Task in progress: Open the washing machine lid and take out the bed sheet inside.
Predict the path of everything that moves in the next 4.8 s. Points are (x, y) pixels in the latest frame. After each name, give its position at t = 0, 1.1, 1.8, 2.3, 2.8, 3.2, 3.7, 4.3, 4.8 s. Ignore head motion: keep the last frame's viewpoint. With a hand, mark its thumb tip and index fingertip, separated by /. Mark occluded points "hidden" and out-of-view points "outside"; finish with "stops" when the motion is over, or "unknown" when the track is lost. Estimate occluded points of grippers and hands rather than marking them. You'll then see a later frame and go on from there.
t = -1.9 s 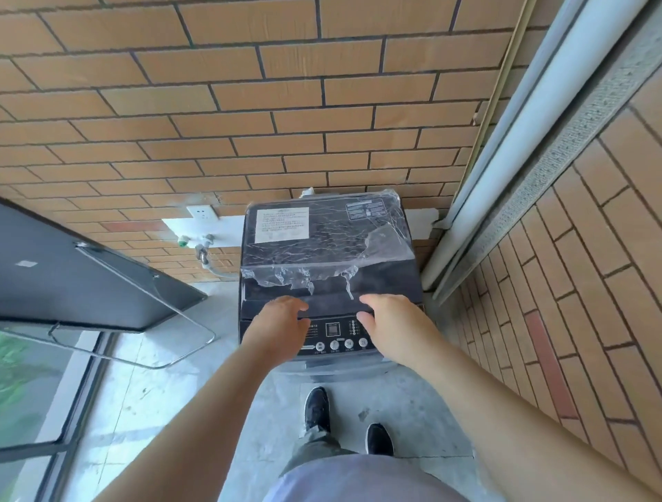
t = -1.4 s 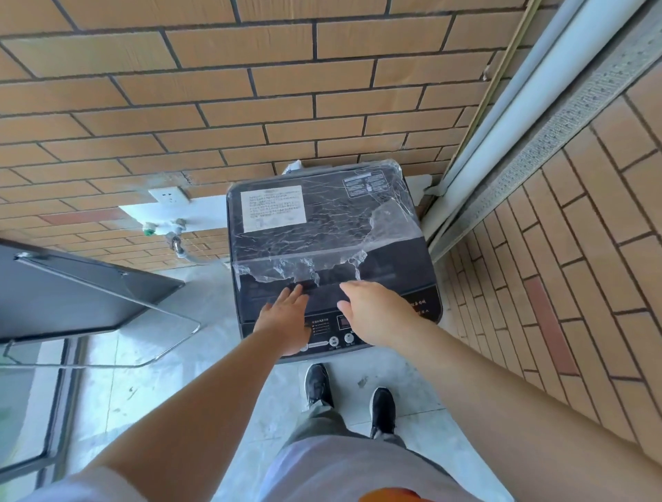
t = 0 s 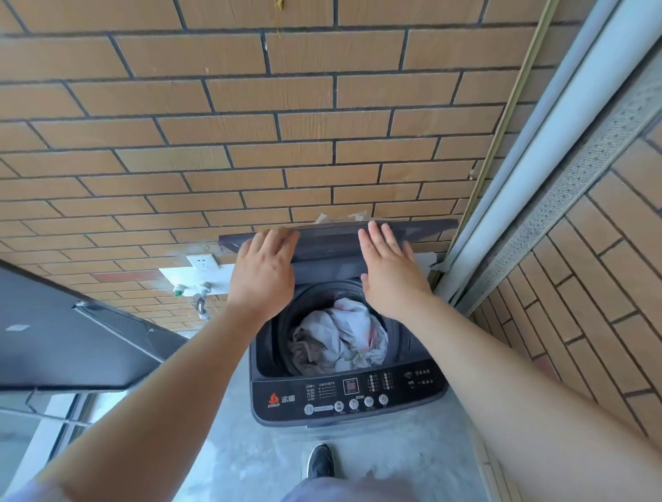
translucent dark washing machine lid: (336, 240) (332, 202) stops
white floral bed sheet: (337, 337) (337, 337) (337, 337) (337, 337) (333, 337) (334, 335) (334, 335) (331, 323) (342, 315)
left hand: (283, 267)/(290, 235) (285, 205)/(285, 157) (317, 353)/(314, 352) (311, 366)/(307, 373) (309, 367)/(305, 375) (309, 366)/(305, 376) (309, 367)/(305, 378) (311, 363)/(311, 366) (335, 281)/(318, 281)
right hand: (367, 269)/(365, 224) (364, 277)/(365, 252) (389, 332)/(387, 336) (371, 350)/(364, 349) (369, 342)/(365, 341) (377, 348)/(369, 354) (361, 351)/(360, 359) (374, 308)/(354, 309) (345, 257)/(320, 254)

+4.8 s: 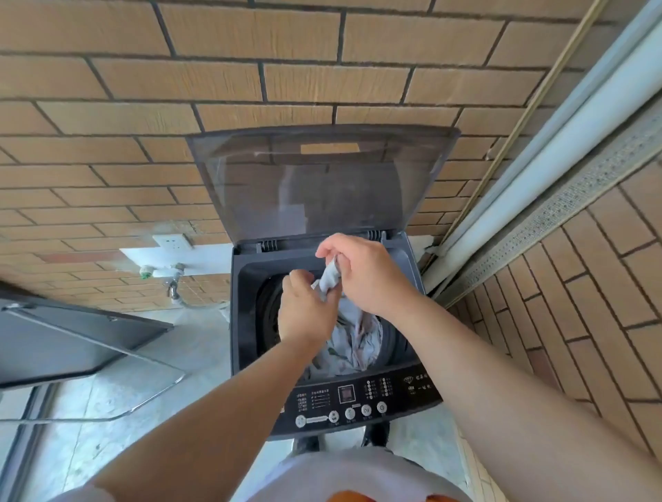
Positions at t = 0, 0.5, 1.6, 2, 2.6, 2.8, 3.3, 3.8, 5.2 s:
white floral bed sheet: (344, 329) (330, 337) (366, 342) (371, 340) (369, 332) (362, 327) (366, 319) (369, 318) (365, 294)
left hand: (335, 285)/(313, 283) (318, 307)/(307, 295) (315, 311)/(312, 327) (358, 354)/(359, 333) (331, 313)/(327, 306) (285, 325)/(299, 319) (329, 305)/(305, 298) (311, 304)/(312, 320) (316, 274)/(310, 292)
right hand: (350, 261)/(320, 257) (351, 268)/(330, 271) (353, 267)/(354, 301) (366, 295)/(363, 294) (376, 294)/(369, 307) (383, 270)/(390, 279) (388, 245)/(398, 260) (390, 265)/(408, 262) (375, 212)/(396, 239)

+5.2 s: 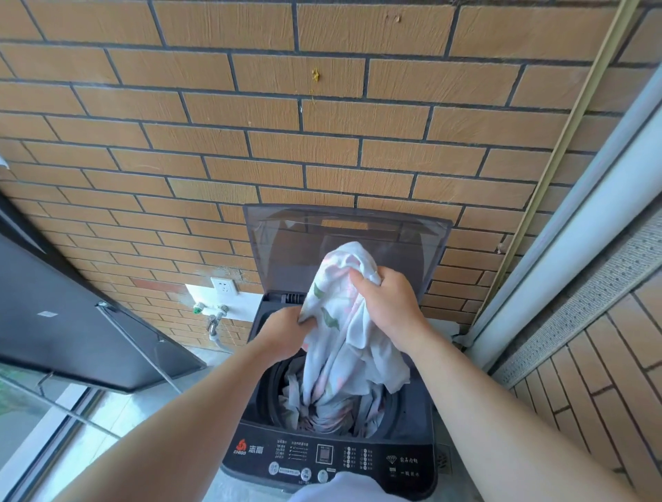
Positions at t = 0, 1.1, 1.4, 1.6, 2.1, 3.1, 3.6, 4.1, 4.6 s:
white floral bed sheet: (343, 342) (345, 350) (345, 347) (349, 350) (354, 365) (360, 371) (360, 351) (360, 366) (362, 364)
left hand: (310, 319)/(301, 332) (330, 274)/(306, 278) (313, 294)/(314, 292) (311, 311)/(306, 320) (325, 275)/(336, 284) (331, 283)/(347, 283) (327, 316)/(313, 322) (325, 264)/(339, 267) (327, 319)/(326, 311)
right hand: (351, 269)/(364, 292) (343, 303)/(351, 300) (356, 292)/(357, 294) (357, 284)/(359, 293) (343, 321)/(346, 314) (339, 344)/(345, 321) (353, 288)/(360, 285) (351, 324)/(357, 310) (352, 302)/(353, 287)

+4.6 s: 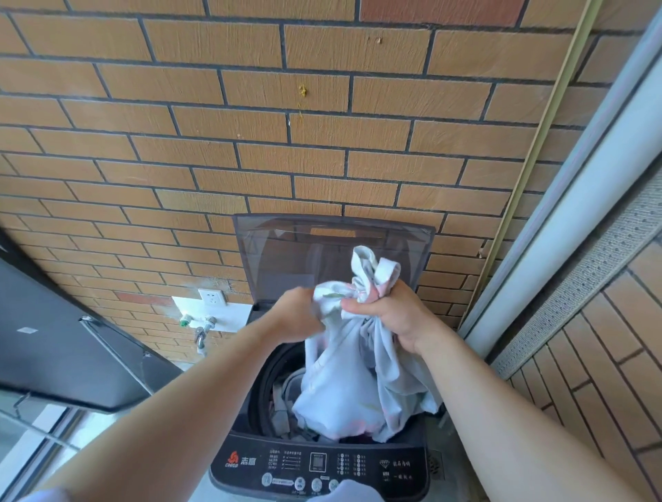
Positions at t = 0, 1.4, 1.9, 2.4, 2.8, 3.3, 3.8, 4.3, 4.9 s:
white floral bed sheet: (354, 367) (347, 364) (345, 374) (350, 363) (348, 317) (345, 291) (345, 309) (334, 327) (331, 335)
left hand: (318, 325)/(318, 317) (306, 281)/(298, 291) (320, 302)/(324, 294) (326, 324)/(323, 325) (290, 206)/(305, 204) (326, 118)/(339, 113) (304, 220)/(322, 210) (305, 219)/(309, 213) (340, 237)/(330, 218)
right hand: (343, 307)/(343, 292) (348, 309)/(349, 295) (337, 322)/(336, 309) (352, 303)/(352, 292) (366, 238)/(379, 229) (361, 214)/(364, 196) (346, 226)/(350, 214) (317, 260)/(313, 249) (308, 272)/(306, 259)

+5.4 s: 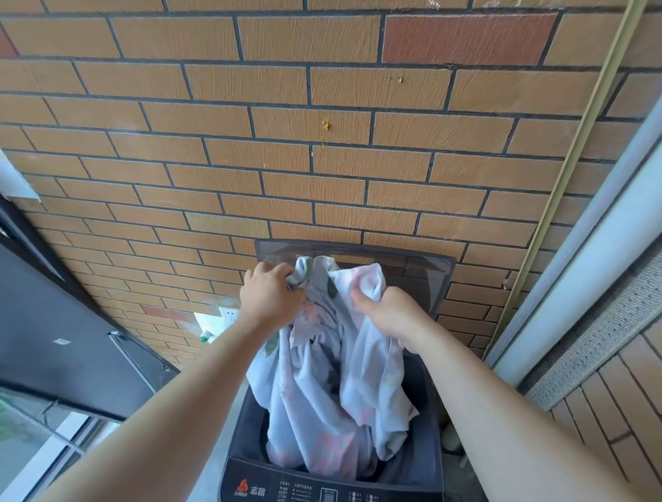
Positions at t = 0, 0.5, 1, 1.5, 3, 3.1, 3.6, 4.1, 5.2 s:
white floral bed sheet: (331, 373) (328, 393) (321, 376) (311, 383) (305, 390) (305, 386) (316, 391) (316, 386) (305, 385)
left hand: (293, 290)/(294, 284) (336, 303)/(318, 304) (331, 299)/(334, 242) (315, 261)/(320, 262) (321, 274)/(312, 289) (318, 260)/(307, 280) (343, 292)/(336, 293) (313, 275)/(316, 272) (319, 281)/(318, 290)
right hand: (350, 287)/(366, 312) (347, 305)/(352, 289) (347, 283)/(356, 283) (340, 345)/(338, 347) (332, 280)/(335, 286) (334, 317)/(339, 312) (352, 287)/(349, 296) (350, 319)/(373, 335) (342, 329)/(354, 334)

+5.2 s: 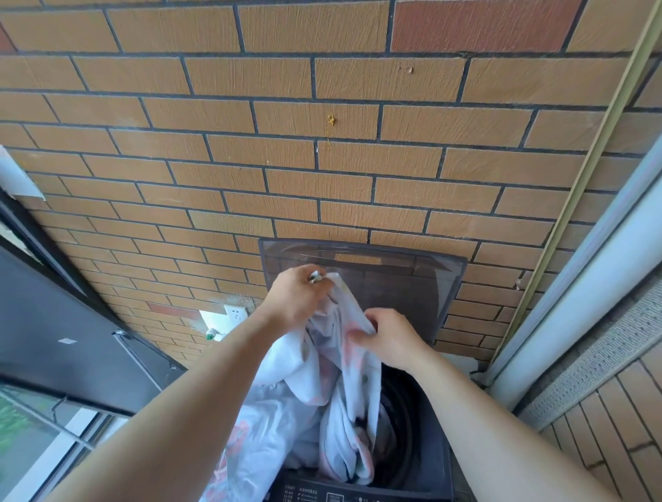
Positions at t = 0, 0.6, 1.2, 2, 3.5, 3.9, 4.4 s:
left hand: (324, 284)/(323, 293) (351, 303)/(341, 302) (356, 312)/(345, 299) (327, 296)/(335, 300) (321, 291)/(332, 250) (360, 317)/(350, 308) (326, 287)/(332, 278)
right hand: (348, 333)/(361, 338) (354, 288)/(358, 305) (353, 298)/(366, 319) (349, 308)/(369, 326) (354, 273)/(349, 284) (364, 278)/(357, 289) (367, 348)/(369, 363)

